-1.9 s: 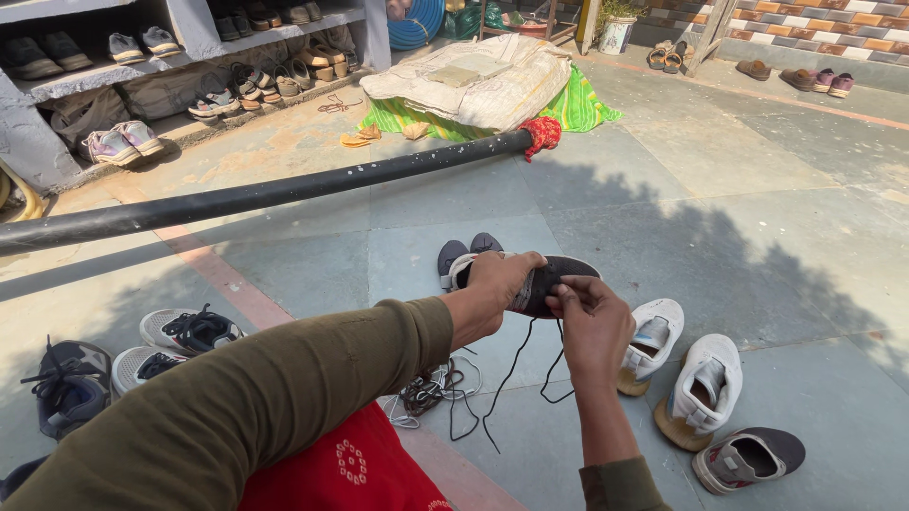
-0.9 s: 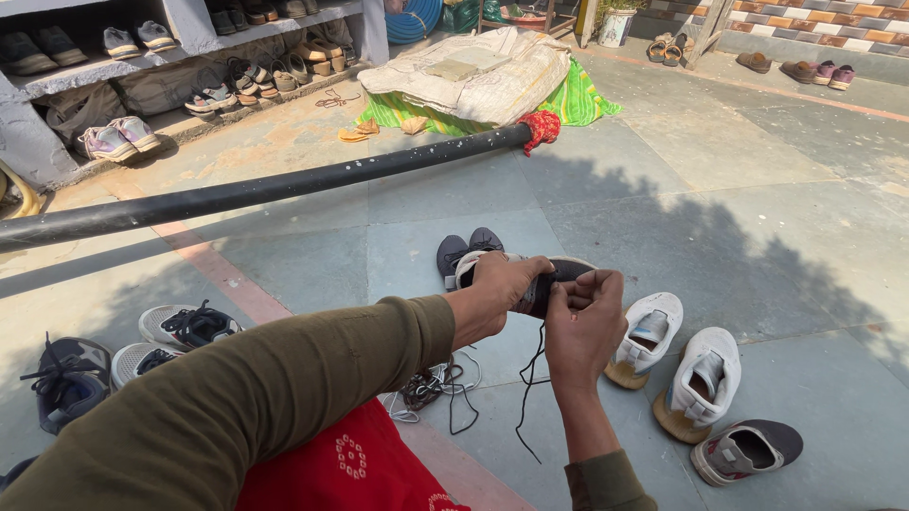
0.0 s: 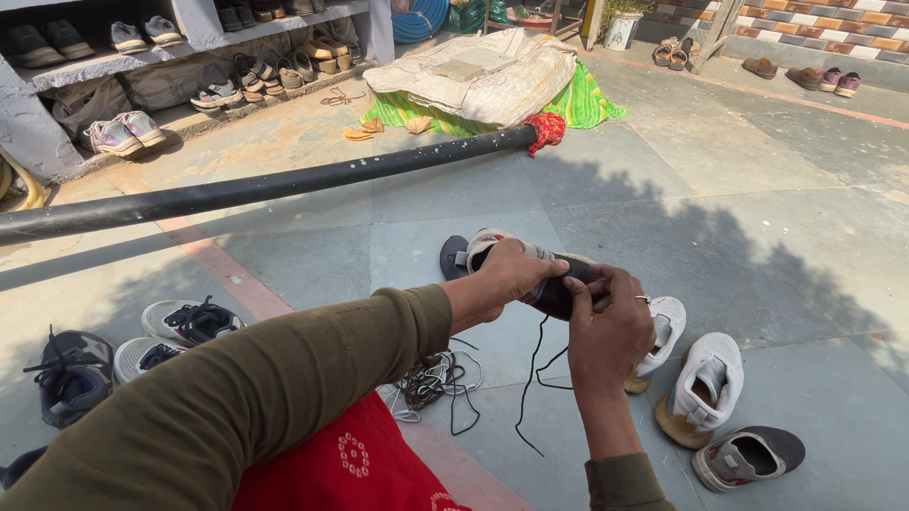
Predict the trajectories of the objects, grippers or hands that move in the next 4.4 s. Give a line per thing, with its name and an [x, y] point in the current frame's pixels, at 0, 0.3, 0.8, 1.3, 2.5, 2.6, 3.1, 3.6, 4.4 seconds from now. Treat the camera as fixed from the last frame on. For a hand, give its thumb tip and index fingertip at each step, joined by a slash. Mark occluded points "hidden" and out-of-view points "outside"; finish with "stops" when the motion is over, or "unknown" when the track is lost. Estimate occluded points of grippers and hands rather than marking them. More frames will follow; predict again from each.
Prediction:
black and grey sneaker: [543, 278] [530, 266] [475, 250] [512, 278] [457, 201] [469, 214] [508, 272] [514, 277] [523, 279]
black shoelace: [538, 346] [522, 334] [570, 285] [509, 338] [510, 328] [510, 328] [540, 346] [524, 374] [563, 353]
left hand: [564, 265]/[540, 269] [550, 277]/[530, 266] [494, 252]/[471, 246] [528, 280]/[506, 266] [480, 200]/[463, 205] [491, 210]/[475, 212] [528, 274]/[501, 264] [530, 280]/[506, 272] [522, 300]/[512, 255]
right hand: [571, 280]/[591, 278] [560, 282]/[562, 276] [659, 253]/[655, 249] [554, 287]/[558, 295] [552, 343]/[549, 346] [557, 349]/[551, 352] [551, 286]/[557, 292] [568, 285]/[561, 294] [574, 282]/[566, 276]

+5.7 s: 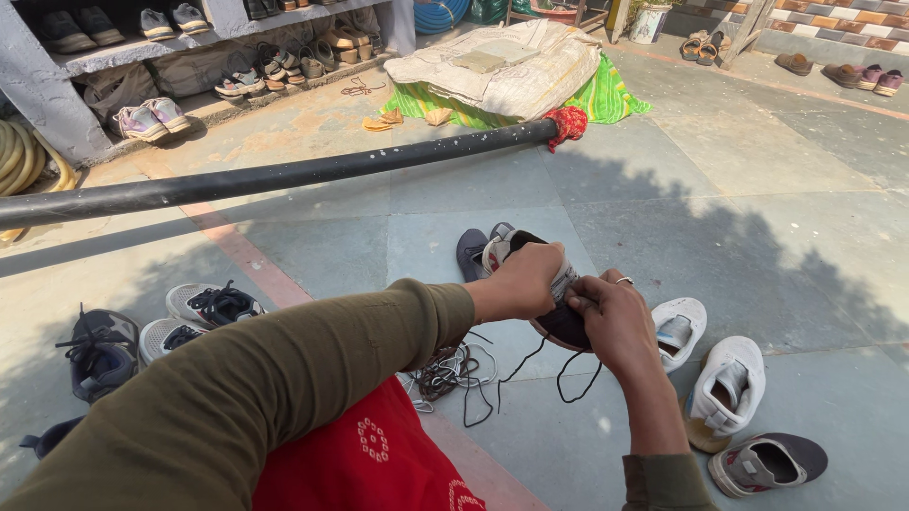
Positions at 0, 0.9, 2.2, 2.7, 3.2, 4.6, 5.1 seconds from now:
black and grey sneaker: [551, 291] [561, 283] [556, 277] [543, 297] [508, 238] [541, 239] [542, 250]
black shoelace: [565, 375] [584, 371] [557, 373] [565, 376] [604, 275] [537, 309] [556, 323]
left hand: [549, 298]/[552, 272] [555, 291]/[577, 251] [557, 277]/[533, 241] [555, 274]/[511, 253] [505, 240]/[490, 235] [536, 243]/[524, 223] [540, 233]/[528, 234]
right hand: [574, 298]/[572, 295] [584, 293]/[585, 299] [576, 293]/[579, 273] [571, 289]/[567, 283] [737, 254]/[745, 242] [539, 322]/[554, 324] [574, 296]/[569, 308]

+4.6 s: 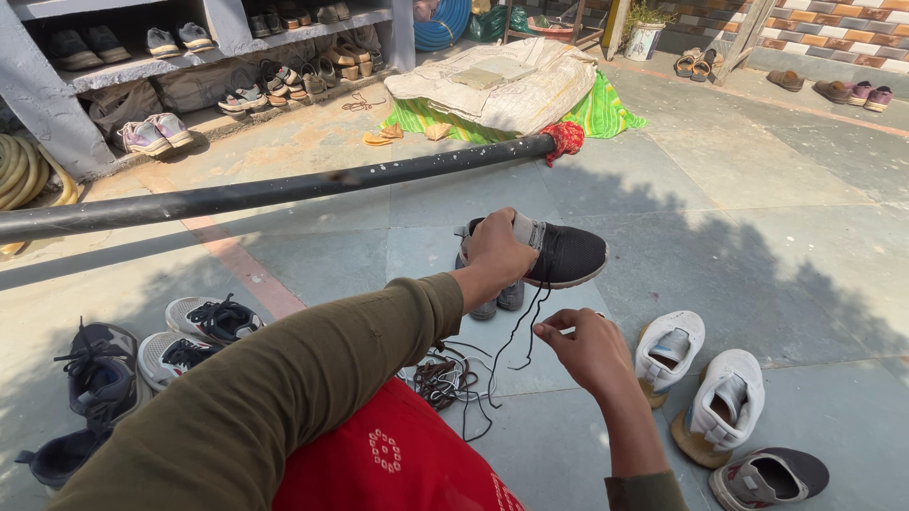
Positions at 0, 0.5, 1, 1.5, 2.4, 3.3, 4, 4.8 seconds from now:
black and grey sneaker: [537, 251] [538, 262] [516, 269] [527, 289] [537, 289] [548, 301] [540, 315] [546, 304]
black shoelace: [534, 321] [553, 335] [596, 289] [587, 346] [534, 352] [547, 329] [530, 370] [536, 367]
left hand: [531, 255]/[520, 236] [536, 246]/[524, 246] [511, 251]/[505, 250] [521, 271]/[517, 261] [548, 283]/[520, 248] [557, 269]/[550, 276] [556, 290]/[544, 289] [552, 275]/[540, 272]
right hand: [536, 334]/[551, 336] [569, 307]/[565, 320] [656, 286]/[653, 278] [613, 285]/[608, 275] [564, 295]/[578, 298] [619, 277]/[616, 267] [576, 284]/[579, 283] [561, 303]/[576, 302]

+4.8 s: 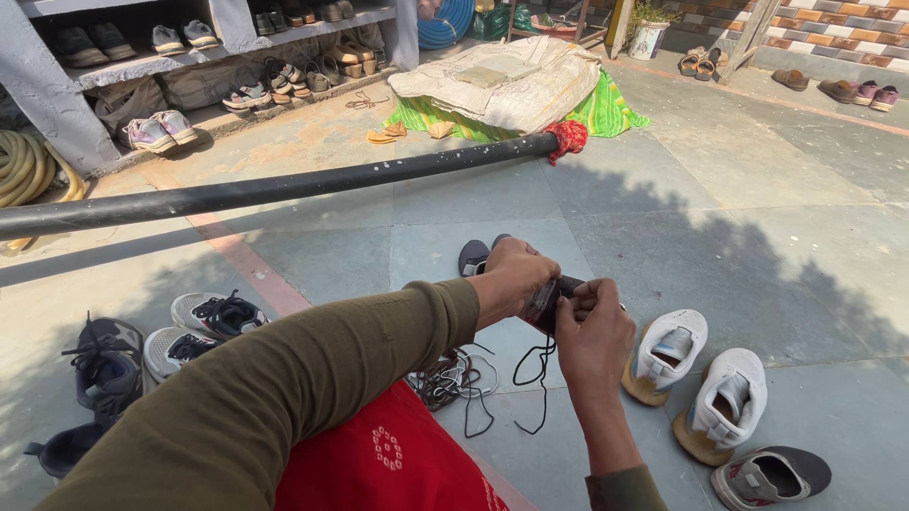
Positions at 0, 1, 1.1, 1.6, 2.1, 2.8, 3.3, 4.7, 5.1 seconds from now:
black and grey sneaker: [548, 301] [560, 299] [559, 298] [549, 296] [557, 299] [541, 299] [509, 292] [551, 319] [550, 309]
black shoelace: [538, 363] [547, 370] [550, 369] [543, 364] [533, 362] [511, 339] [604, 292] [546, 361] [546, 362]
left hand: [555, 272]/[543, 270] [572, 279]/[560, 279] [571, 280]/[561, 277] [559, 276]/[547, 268] [562, 301]/[562, 276] [538, 282]/[556, 268] [523, 278]/[536, 274] [544, 314]/[553, 282] [540, 312]/[553, 274]
right hand: [564, 301]/[579, 299] [577, 296]/[591, 304] [580, 294]/[597, 304] [569, 296]/[591, 285] [580, 293]/[584, 294] [579, 300]/[581, 295] [702, 288]/[697, 292] [591, 294]/[600, 294] [584, 301]/[578, 292]

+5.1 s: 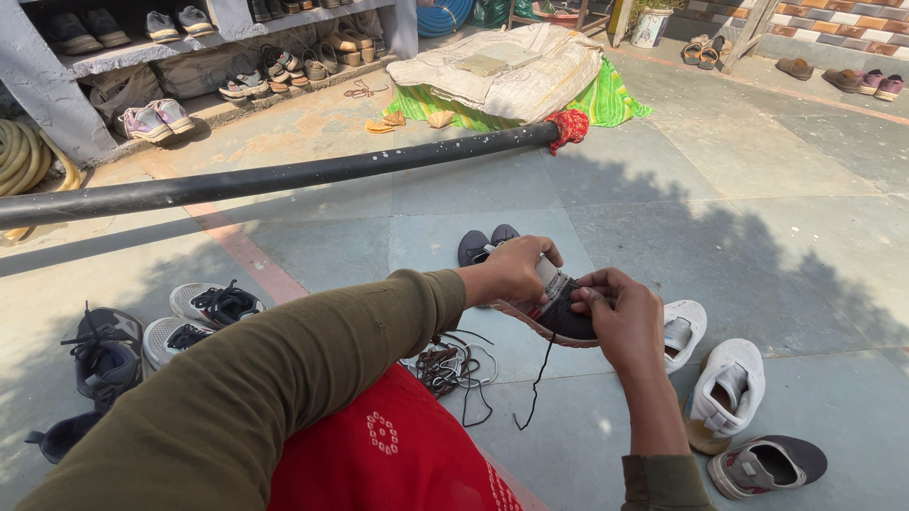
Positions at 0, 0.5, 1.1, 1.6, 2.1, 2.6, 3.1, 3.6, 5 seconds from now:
black and grey sneaker: [551, 301] [552, 309] [550, 314] [555, 311] [551, 310] [540, 304] [525, 309] [520, 299] [556, 275]
black shoelace: [547, 355] [539, 360] [539, 368] [545, 374] [551, 369] [556, 364] [562, 357] [551, 354] [542, 314]
left hand: [541, 304]/[554, 265] [539, 308]/[560, 270] [543, 311]/[561, 272] [557, 305]/[569, 269] [547, 299]/[558, 265] [551, 288]/[553, 272] [545, 277]/[540, 280] [531, 259]/[525, 264] [545, 272]/[568, 263]
right hand: [586, 293]/[580, 284] [577, 302]/[571, 296] [572, 301]/[564, 302] [580, 297]/[575, 288] [579, 299]/[574, 290] [570, 299]/[566, 281] [561, 300]/[554, 296] [560, 282]/[551, 279] [631, 289]/[616, 296]

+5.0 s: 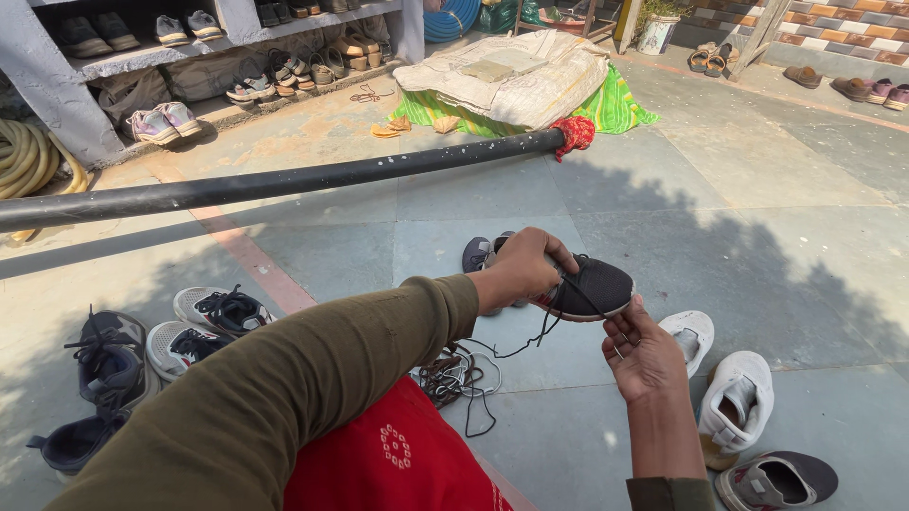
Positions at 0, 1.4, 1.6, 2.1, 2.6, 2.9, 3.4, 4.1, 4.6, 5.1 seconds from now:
black and grey sneaker: [560, 284] [550, 282] [536, 266] [496, 221] [494, 252] [455, 248] [429, 265] [439, 263] [477, 315] [452, 289]
black shoelace: [545, 324] [559, 297] [545, 307] [520, 311] [508, 309] [454, 309] [519, 280] [443, 312] [453, 344] [446, 340]
left hand: [549, 281]/[571, 273] [553, 271]/[558, 258] [534, 254]/[540, 237] [492, 222]/[498, 202] [487, 246]/[499, 215] [441, 249]/[463, 219] [419, 262]/[444, 237] [450, 247]/[449, 250] [485, 303]/[486, 293] [447, 261]/[453, 252]
right hand: [635, 300]/[620, 306] [551, 304]/[558, 321] [541, 320]/[552, 336] [530, 388]/[544, 392] [513, 297]/[509, 298] [534, 262]/[531, 254] [580, 243]/[577, 239] [436, 284]/[449, 296] [486, 255]/[488, 249] [483, 253]/[484, 247]

